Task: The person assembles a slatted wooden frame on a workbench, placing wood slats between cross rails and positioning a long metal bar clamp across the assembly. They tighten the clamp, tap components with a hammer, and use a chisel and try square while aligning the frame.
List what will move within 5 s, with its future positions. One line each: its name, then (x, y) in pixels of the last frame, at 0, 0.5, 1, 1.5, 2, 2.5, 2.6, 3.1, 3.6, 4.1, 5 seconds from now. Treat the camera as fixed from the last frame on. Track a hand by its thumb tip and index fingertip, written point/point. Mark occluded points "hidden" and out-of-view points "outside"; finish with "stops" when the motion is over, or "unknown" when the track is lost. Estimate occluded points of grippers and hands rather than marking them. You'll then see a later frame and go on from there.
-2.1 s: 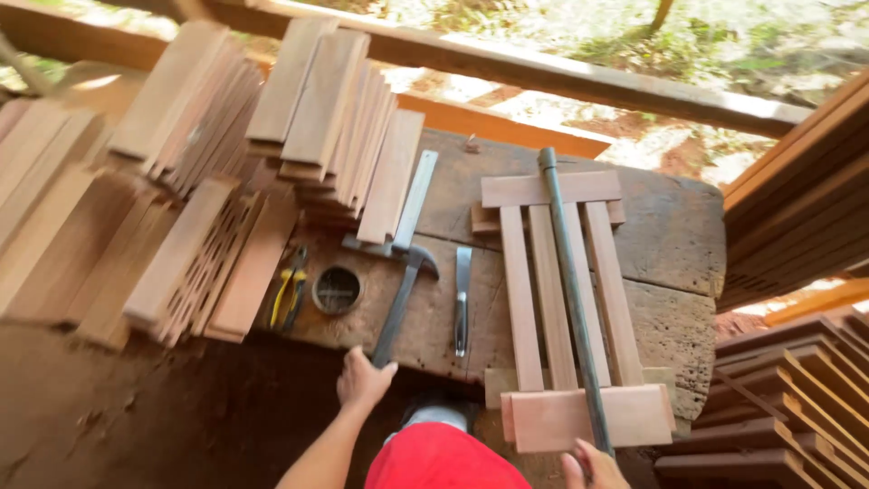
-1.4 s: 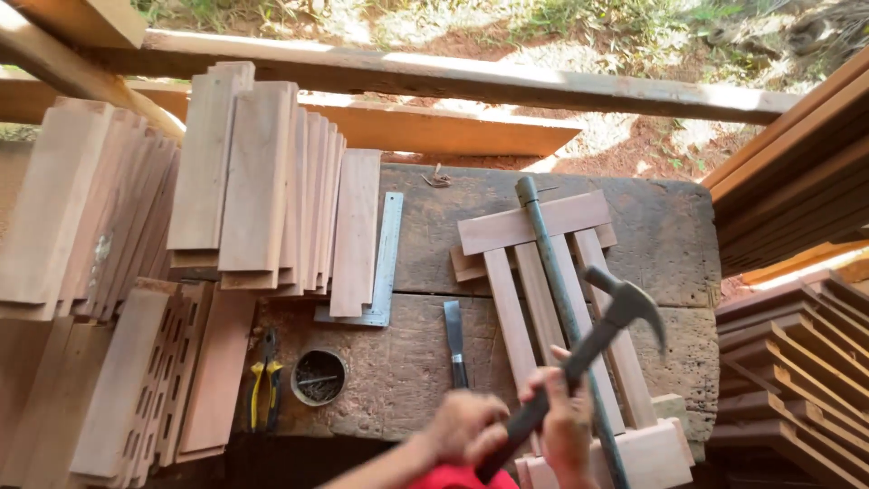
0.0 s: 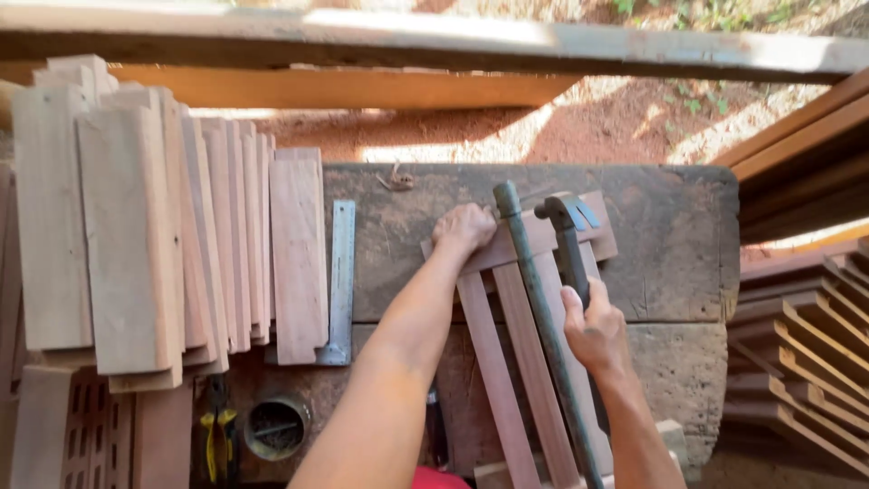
claw hammer with dark handle: (572, 261) (540, 252) (544, 245) (607, 270) (599, 255) (589, 275) (596, 291) (562, 411) (403, 409) (403, 405) (439, 479)
long metal bar clamp: (558, 367) (558, 367) (558, 367) (558, 367) (558, 367) (558, 367) (558, 367) (558, 367) (558, 367) (558, 367) (544, 384)
left hand: (490, 210)/(477, 221) (492, 216)/(477, 227) (496, 213)/(480, 224) (491, 209)/(474, 219) (485, 210)/(470, 220) (489, 206)/(476, 229) (500, 204)/(483, 230) (532, 220)/(498, 241) (465, 265)/(460, 249) (422, 422)/(419, 398) outside
right hand: (565, 291)/(576, 284) (536, 280)/(552, 276) (542, 274)/(557, 271) (591, 291)/(595, 294) (586, 272)/(597, 278) (579, 289)/(584, 291) (584, 307)/(586, 311) (538, 438)/(531, 426) (421, 452)/(411, 407) (393, 439)/(400, 412) outside

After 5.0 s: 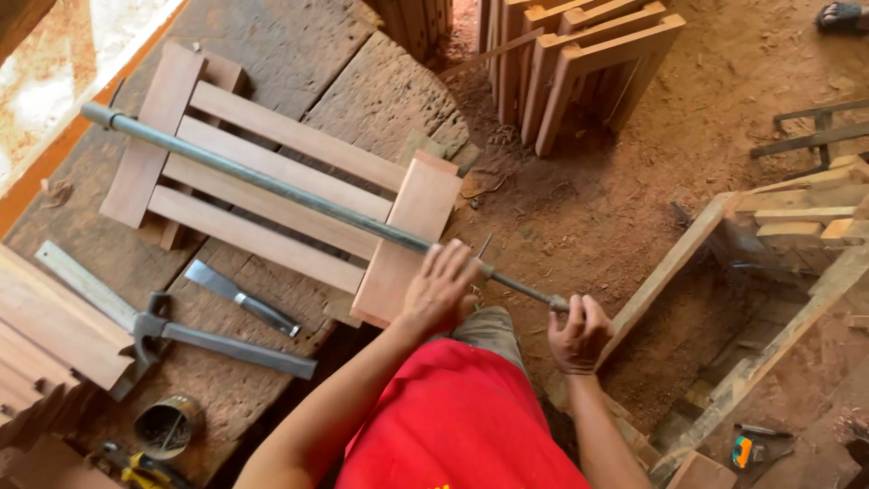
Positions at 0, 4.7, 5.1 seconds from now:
long metal bar clamp: (346, 215) (297, 227) (297, 227)
left hand: (478, 298)/(478, 284) (375, 369)/(366, 357) (158, 470)/(145, 464)
right hand: (554, 319)/(557, 308) (456, 339)/(451, 321) (264, 388)/(229, 359)

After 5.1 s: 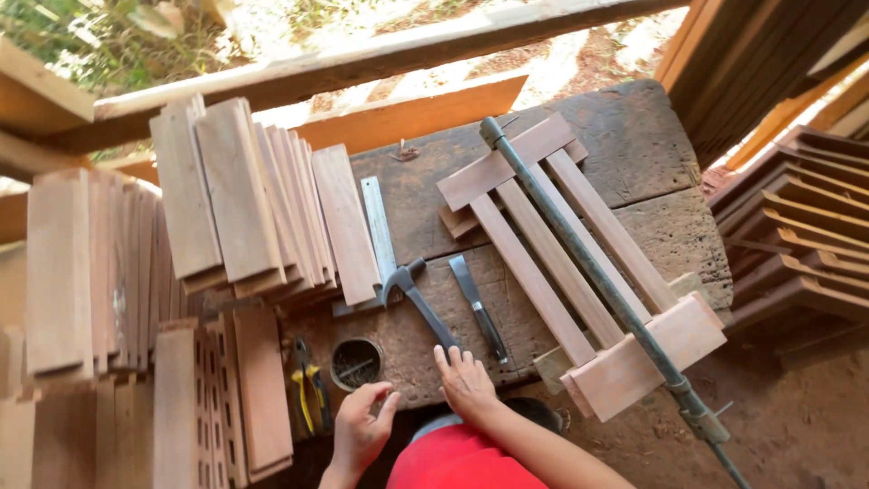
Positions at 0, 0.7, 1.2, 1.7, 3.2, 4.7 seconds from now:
claw hammer with dark handle: (424, 308) (427, 305) (598, 416) outside (737, 445) (658, 215)
left hand: (398, 400)/(393, 389) (426, 219)/(429, 212) (505, 153)/(475, 179) (513, 176)/(472, 193) (506, 172)/(473, 187) (485, 175)/(452, 190)
right hand: (445, 388)/(441, 346) (440, 355)/(446, 341) (570, 453)/(589, 433) outside (718, 452)/(719, 443) (663, 264)/(672, 245)

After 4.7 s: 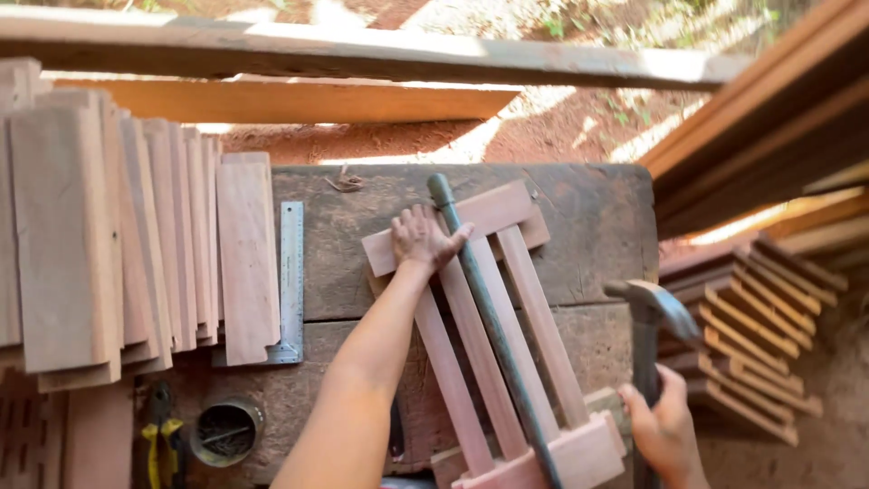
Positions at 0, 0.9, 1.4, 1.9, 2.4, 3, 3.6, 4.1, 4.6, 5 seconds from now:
claw hammer with dark handle: (645, 360) (580, 165) (573, 171) (640, 400) outside outside outside outside outside outside
left hand: (470, 223)/(429, 223) (477, 249)/(435, 233) (469, 247)/(431, 232) (471, 218)/(445, 224) (505, 228)/(467, 209) (506, 229)/(469, 221) (508, 236)/(468, 219) (480, 229)/(448, 221) (475, 232)/(432, 226) (486, 241)/(445, 229)
right hand: (631, 394)/(646, 372) (532, 171)/(526, 161) (530, 177)/(525, 170) (625, 421)/(620, 407) outside outside outside outside outside outside

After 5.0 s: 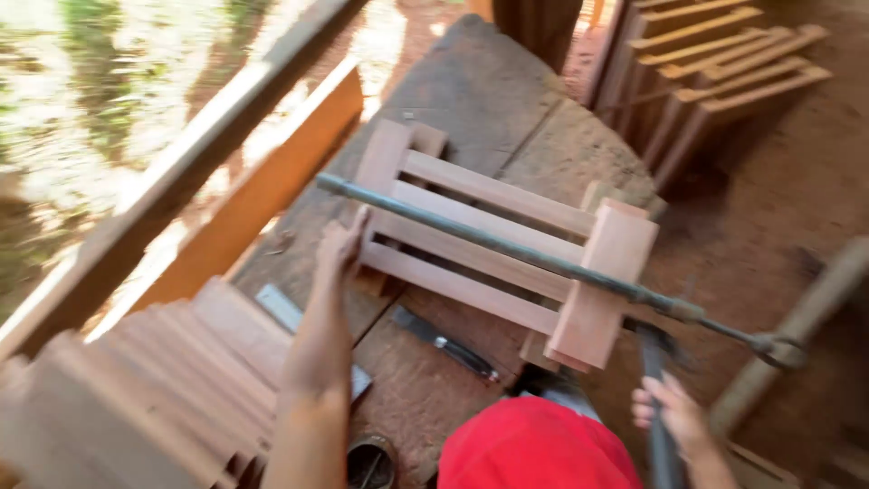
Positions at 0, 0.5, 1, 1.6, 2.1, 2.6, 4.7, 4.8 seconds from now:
claw hammer with dark handle: (657, 401) (681, 412) (726, 341) (684, 321) (625, 256) (554, 177) (599, 292) (576, 335)
left hand: (362, 210)/(341, 232) (353, 210)/(338, 237) (368, 198)/(322, 217) (376, 204)/(335, 223) (323, 210)/(324, 229) (343, 264)/(320, 269) (393, 219)/(334, 222) (371, 230)/(334, 230)
right hand: (652, 385)/(651, 379) (680, 406)/(668, 383) (733, 312)/(737, 296) (695, 307)/(707, 286) unknown

